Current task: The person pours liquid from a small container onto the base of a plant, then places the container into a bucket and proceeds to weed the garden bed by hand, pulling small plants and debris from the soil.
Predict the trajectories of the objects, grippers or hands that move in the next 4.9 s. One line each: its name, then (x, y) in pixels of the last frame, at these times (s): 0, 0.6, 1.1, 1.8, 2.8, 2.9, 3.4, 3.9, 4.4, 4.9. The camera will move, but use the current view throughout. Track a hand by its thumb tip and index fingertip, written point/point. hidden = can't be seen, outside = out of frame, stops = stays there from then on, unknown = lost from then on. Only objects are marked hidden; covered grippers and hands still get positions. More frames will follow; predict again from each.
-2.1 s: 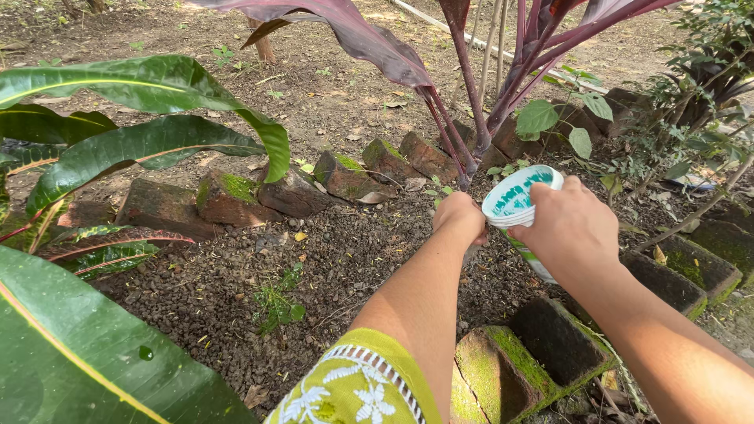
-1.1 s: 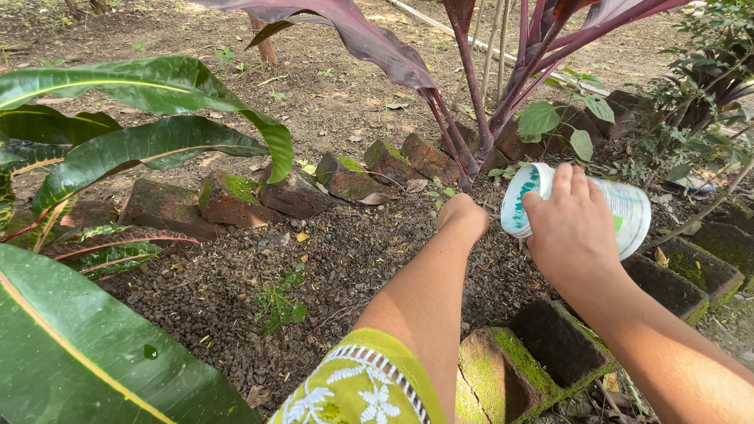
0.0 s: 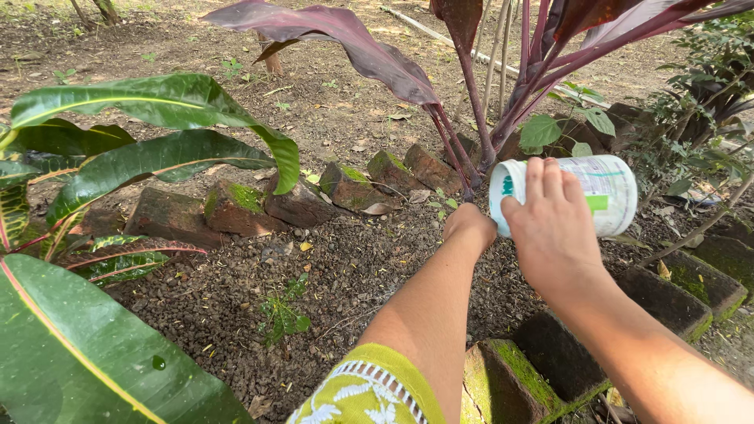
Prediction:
small white and green paint tub: (565, 197) (539, 240) (552, 243) (572, 230) (605, 227) (626, 221) outside outside outside outside
left hand: (489, 228)/(478, 226) (492, 221)/(484, 222) (533, 217)/(516, 192) (554, 199)/(536, 167) (589, 204)/(561, 182) (627, 195)/(579, 168) outside outside outside outside
right hand: (526, 226)/(517, 199) (517, 248)/(550, 220) (555, 258)/(585, 239) (584, 253)/(618, 241) (671, 259)/(671, 239) (693, 258)/(699, 242) outside outside outside outside

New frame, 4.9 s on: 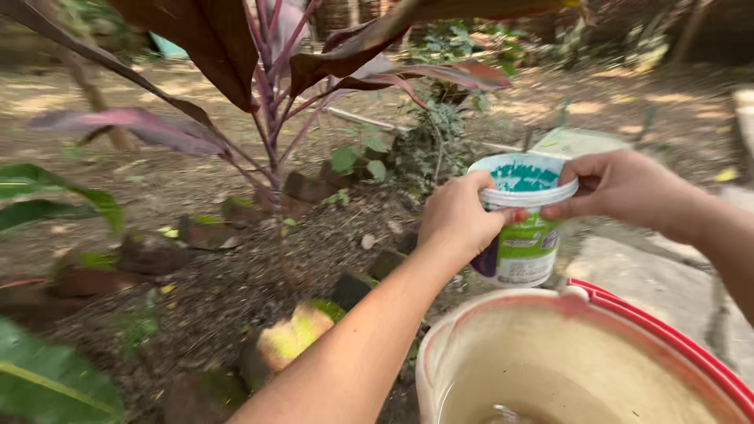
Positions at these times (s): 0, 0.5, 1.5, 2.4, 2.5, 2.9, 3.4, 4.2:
small white and green paint tub: (518, 221) (518, 217) (598, 310) (576, 359) (575, 358) (572, 373) (572, 373) (605, 366)
cream bucket with red handle: (577, 365) (577, 365) (577, 365) (577, 365) (577, 365) (577, 365) (633, 412) (641, 408)
left hand: (530, 218)/(489, 188) (528, 216)/(503, 192) (608, 279)/(575, 264) (563, 322)/(552, 302) (551, 320)/(543, 291) (476, 299)/(481, 276) (542, 261)/(548, 255) (573, 301)/(568, 255)
right hand: (548, 216)/(563, 204) (550, 218)/(556, 213) (643, 288)/(639, 294) (641, 321)/(634, 304) (637, 327)/(628, 303) (693, 355)/(623, 290) (712, 333)/(697, 266) (710, 324)/(735, 309)

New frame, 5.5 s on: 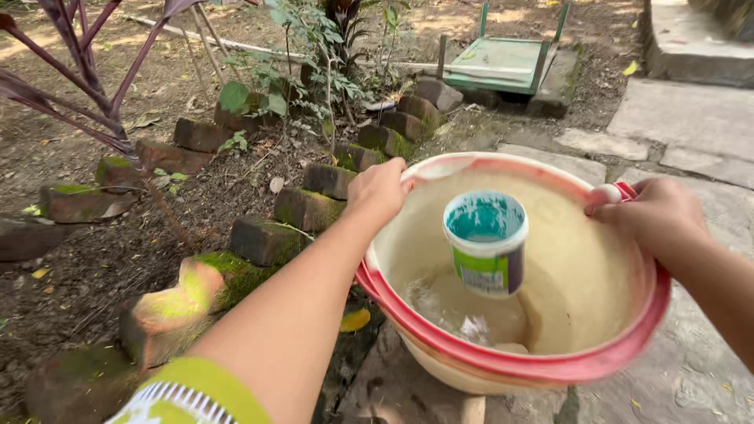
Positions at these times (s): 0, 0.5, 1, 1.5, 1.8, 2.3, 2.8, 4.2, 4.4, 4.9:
small white and green paint tub: (487, 244) (490, 225) (495, 221) (536, 227) (547, 214) (562, 202) (554, 190) (577, 198) (547, 210) (547, 210)
cream bucket with red handle: (510, 271) (496, 246) (487, 247) (499, 244) (510, 226) (527, 218) (534, 211) (532, 207) (520, 210) (528, 212)
left hand: (411, 184)/(400, 179) (456, 203)/(422, 190) (497, 247)/(457, 264) (525, 313)/(505, 276) (556, 285)/(527, 253) (632, 237)/(604, 232) (619, 249)/(609, 220) (571, 281)/(552, 255) (567, 284)/(539, 258) (533, 180)/(521, 183)
right hand: (594, 215)/(618, 217) (589, 209)/(608, 225) (535, 255)/(578, 271) (583, 239)/(570, 243) (600, 219)/(590, 226) (626, 200)/(616, 206) (620, 194)/(596, 205) (572, 232)/(579, 216) (587, 214)/(591, 190) (575, 175)/(576, 146)

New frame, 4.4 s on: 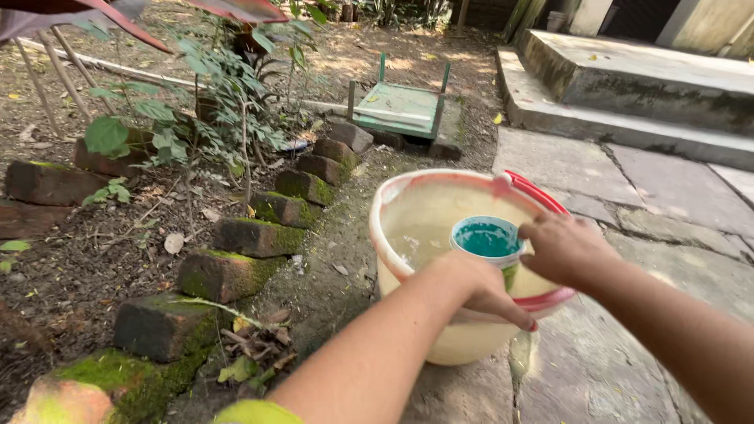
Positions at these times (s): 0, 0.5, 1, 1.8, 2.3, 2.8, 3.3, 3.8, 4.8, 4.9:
small white and green paint tub: (487, 249) (487, 249) (487, 249) (474, 278) (480, 289) (455, 292) (450, 265) (448, 248) (428, 214) (436, 224)
cream bucket with red handle: (471, 259) (479, 261) (490, 262) (486, 271) (501, 270) (477, 276) (469, 251) (468, 226) (456, 216) (459, 219)
left hand: (529, 336)/(488, 303) (484, 231)/(470, 233) (449, 226)/(428, 224) (420, 212)/(422, 211) (409, 211)/(412, 202) (368, 223)/(359, 217) (374, 201)/(354, 200) (382, 175)/(364, 175) (372, 208)/(350, 162) (380, 220)/(355, 168)
right hand: (527, 260)/(525, 237) (514, 224)/(511, 197) (533, 213)/(522, 181) (524, 234)/(518, 180) (544, 238)/(553, 190) (529, 232)/(531, 234) (518, 212)/(527, 210) (520, 196)/(529, 194) (517, 185)/(524, 191) (520, 186)/(525, 192)

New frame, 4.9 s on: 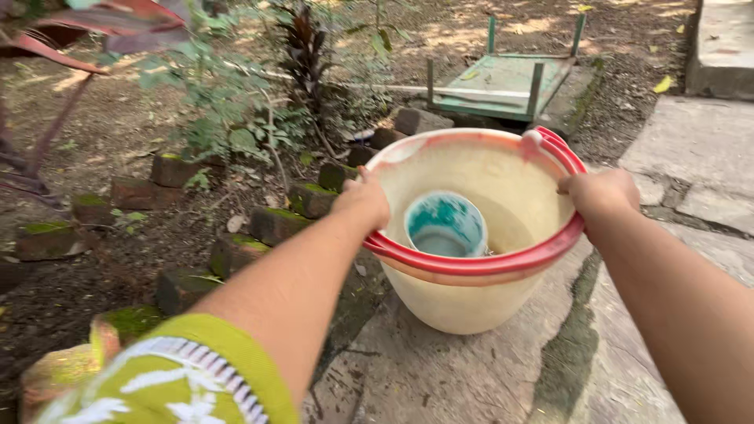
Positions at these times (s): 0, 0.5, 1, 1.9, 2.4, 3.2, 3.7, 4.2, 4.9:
small white and green paint tub: (445, 230) (441, 230) (461, 221) (505, 218) (519, 220) (520, 221) (494, 198) (488, 194) (504, 174)
cream bucket with red handle: (469, 226) (477, 232) (553, 236) (503, 220) (504, 216) (537, 201) (530, 206) (514, 210) (535, 193)
left hand: (378, 222)/(357, 165) (398, 202)/(382, 173) (411, 180)/(400, 151) (369, 173)/(364, 171) (369, 179)/(360, 177) (418, 139)/(417, 134) (410, 165)/(406, 153) (401, 165)/(398, 160) (423, 151)/(412, 153)
right hand: (564, 186)/(578, 193) (556, 198)/(570, 206) (601, 220)/(619, 187) (560, 175)/(565, 153) (554, 175)/(556, 150) (609, 215)/(619, 221) (587, 188)/(600, 187) (576, 193)/(588, 192) (598, 163)/(601, 149)

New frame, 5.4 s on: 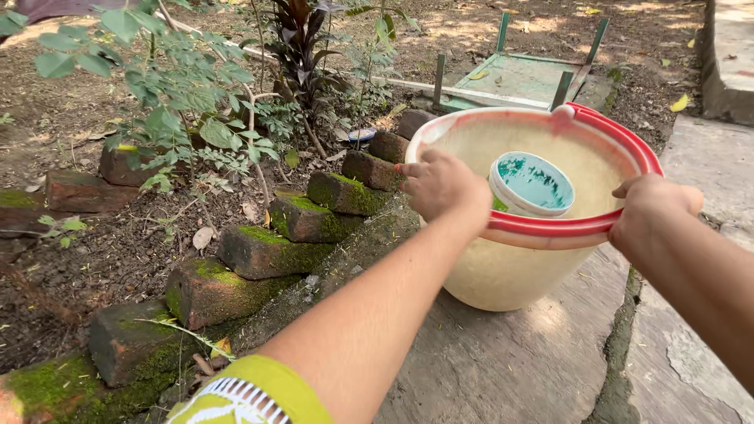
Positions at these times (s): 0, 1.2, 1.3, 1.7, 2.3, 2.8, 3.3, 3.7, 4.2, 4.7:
small white and green paint tub: (530, 188) (516, 156) (501, 148) (481, 156) stops
cream bucket with red handle: (530, 203) (547, 182) (546, 178) (522, 179) stops
left hand: (460, 177)/(423, 163) (465, 138)/(455, 130) (467, 141)/(457, 135) (475, 147)/(454, 138) (420, 187)/(385, 156) (329, 173)/(298, 161) (274, 179)/(254, 165) (284, 181)/(253, 166) (282, 171)/(252, 177) (277, 167)/(247, 179)
right hand: (622, 187)/(642, 185) (634, 166)/(677, 145) (632, 168)/(671, 147) (552, 152)/(550, 144) (464, 171)/(464, 167) (337, 188)/(343, 180) (313, 188)/(288, 151) (315, 183)/(303, 151) (299, 172)/(292, 146) (287, 176)/(283, 160)

